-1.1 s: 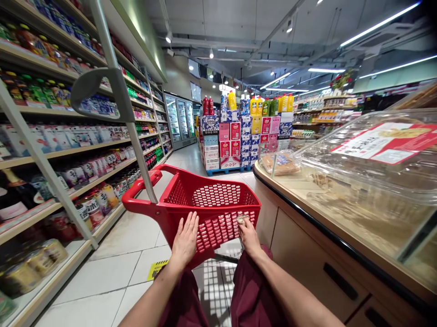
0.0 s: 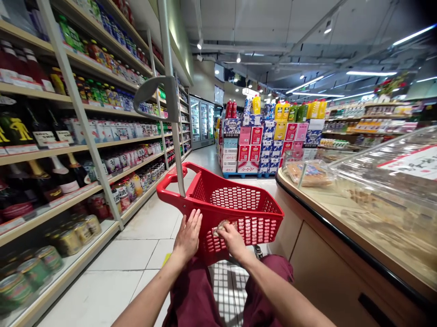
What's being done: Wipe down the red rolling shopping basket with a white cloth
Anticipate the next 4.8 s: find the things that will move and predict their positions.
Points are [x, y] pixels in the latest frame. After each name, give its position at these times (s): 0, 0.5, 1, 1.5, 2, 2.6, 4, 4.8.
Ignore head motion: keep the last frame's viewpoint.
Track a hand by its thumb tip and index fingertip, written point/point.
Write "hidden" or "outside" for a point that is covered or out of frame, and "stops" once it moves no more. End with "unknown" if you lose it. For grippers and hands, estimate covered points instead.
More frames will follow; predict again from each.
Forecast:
red rolling shopping basket: [222, 211] [222, 209] [221, 210] [225, 209] [227, 208] [234, 205] [232, 209] [210, 211]
white cloth: [221, 227] [190, 214] [184, 200] [201, 201] [211, 199] hidden [248, 186] [227, 188]
left hand: [196, 233]/[202, 213] [175, 236]/[178, 214] [175, 223]/[176, 202] [175, 203]/[172, 190] [189, 206]/[185, 197] [231, 214]/[235, 204] [232, 198]/[231, 187] [219, 192]/[222, 187]
right hand: [221, 226]/[214, 224] [192, 217]/[187, 214] [185, 203]/[184, 195] [204, 204]/[204, 197] [215, 204]/[209, 198] [240, 183]/[240, 169] [244, 180]/[245, 174] [243, 189]/[241, 179]

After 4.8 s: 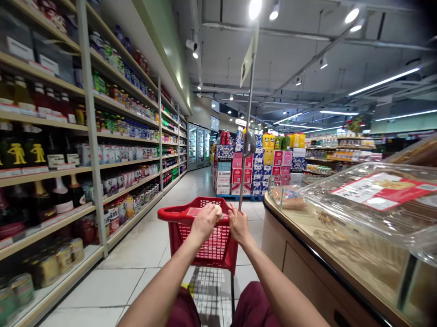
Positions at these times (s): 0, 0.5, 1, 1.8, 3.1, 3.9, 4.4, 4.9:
red rolling shopping basket: [203, 230] [210, 234] [211, 234] [215, 234] stops
white cloth: [218, 210] [206, 208] [213, 211] [199, 213] [227, 214] [225, 212] [222, 214] [206, 211]
left hand: [211, 213]/[214, 209] [214, 215]/[219, 211] [216, 214]/[220, 212] [202, 217]/[206, 211] [222, 217]/[227, 211] [223, 217]/[228, 212] [218, 222]/[224, 214] [204, 217]/[209, 208]
right hand: [231, 210]/[230, 202] [241, 214]/[239, 204] [240, 214]/[239, 204] [234, 215]/[232, 206] [242, 213]/[239, 204] [246, 204]/[245, 196] [238, 211]/[234, 206] [230, 213]/[227, 207]

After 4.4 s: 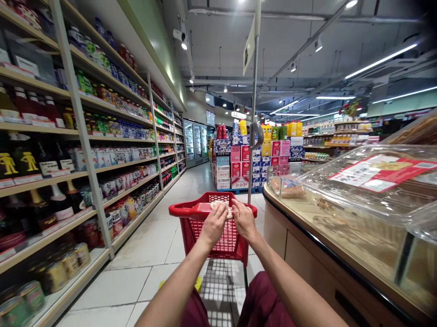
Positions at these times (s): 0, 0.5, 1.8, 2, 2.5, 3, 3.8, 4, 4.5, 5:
red rolling shopping basket: [214, 225] [215, 226] [214, 227] [216, 227] [220, 222] [210, 211] [215, 211] [216, 213] [224, 217] [221, 221]
white cloth: [220, 208] [203, 207] [193, 205] [200, 207] [211, 211] [215, 204] [224, 211] [234, 214] [196, 226] [185, 229]
left hand: [216, 216]/[221, 208] [201, 213]/[206, 203] [195, 207]/[199, 206] [198, 211]/[200, 208] [210, 215]/[214, 210] [217, 209]/[220, 205] [228, 213]/[231, 208] [224, 219]/[228, 212] [195, 233]/[199, 222] [186, 236]/[192, 225]
right hand: [235, 204]/[231, 199] [227, 207]/[224, 202] [230, 212]/[226, 205] [233, 211]/[230, 203] [232, 204]/[227, 205] [239, 197]/[235, 200] [251, 202]/[250, 206] [242, 210]/[240, 209] [246, 216]/[242, 212] [241, 217]/[238, 214]

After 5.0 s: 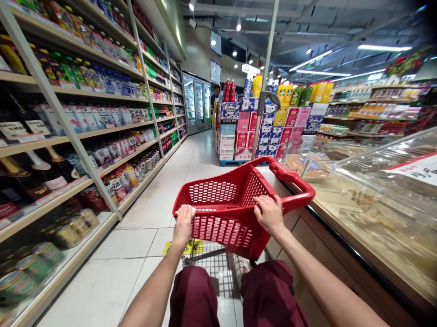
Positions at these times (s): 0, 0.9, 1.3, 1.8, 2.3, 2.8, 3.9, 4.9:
white cloth: [186, 212] [209, 213] [201, 213] [193, 212] [215, 211] [206, 208] [258, 196] [284, 199]
left hand: [187, 219]/[194, 207] [196, 222]/[203, 209] [193, 223]/[199, 210] [195, 221]/[199, 206] [211, 221]/[211, 204] [195, 221]/[196, 206] [211, 218]/[213, 204] [218, 223]/[218, 207]
right hand: [253, 206]/[250, 202] [242, 214]/[238, 211] [239, 216]/[233, 208] [231, 222]/[225, 210] [218, 216]/[215, 204] [211, 211]/[208, 204] [266, 196]/[259, 190] [282, 215]/[277, 206]

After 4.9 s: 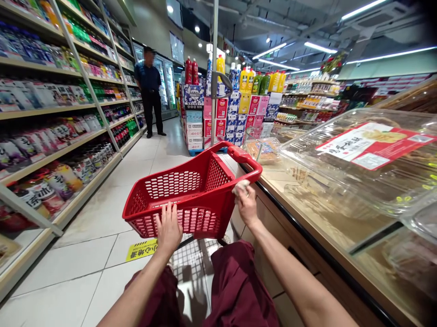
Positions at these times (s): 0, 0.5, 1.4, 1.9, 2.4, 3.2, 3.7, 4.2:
white cloth: [240, 187] [224, 209] [169, 212] [135, 227] [153, 235] [187, 223] [200, 201] [207, 211]
left hand: [176, 223]/[176, 205] [180, 237]/[187, 217] [150, 247]/[153, 228] [128, 257]/[129, 240] [136, 252]/[137, 234] [180, 229]/[182, 223] [188, 227]/[190, 227] [195, 229]/[197, 225]
right hand: [239, 202]/[234, 194] [228, 209]/[221, 202] [171, 225]/[165, 219] [138, 238]/[132, 234] [155, 233]/[153, 230] [194, 225]/[189, 214] [201, 214]/[194, 207] [212, 216]/[204, 211]

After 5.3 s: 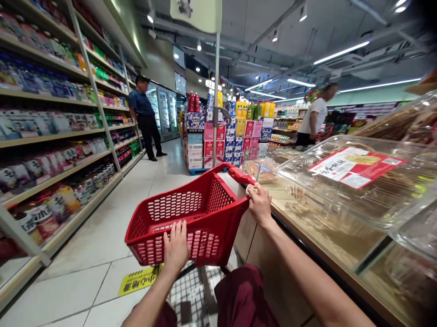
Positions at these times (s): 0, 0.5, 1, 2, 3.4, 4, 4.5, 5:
white cloth: [250, 189] [238, 198] [220, 205] [247, 191] [227, 194] [217, 205] [208, 222] [151, 241]
left hand: [182, 243]/[184, 223] [185, 248]/[187, 225] [187, 248]/[187, 226] [197, 243]/[199, 222] unknown
right hand: [244, 201]/[239, 193] [237, 211]/[231, 202] [230, 210]/[222, 204] [244, 199]/[238, 191] [231, 199]/[227, 192] [221, 210]/[214, 201] [234, 208]/[229, 201] [210, 226]/[204, 219]

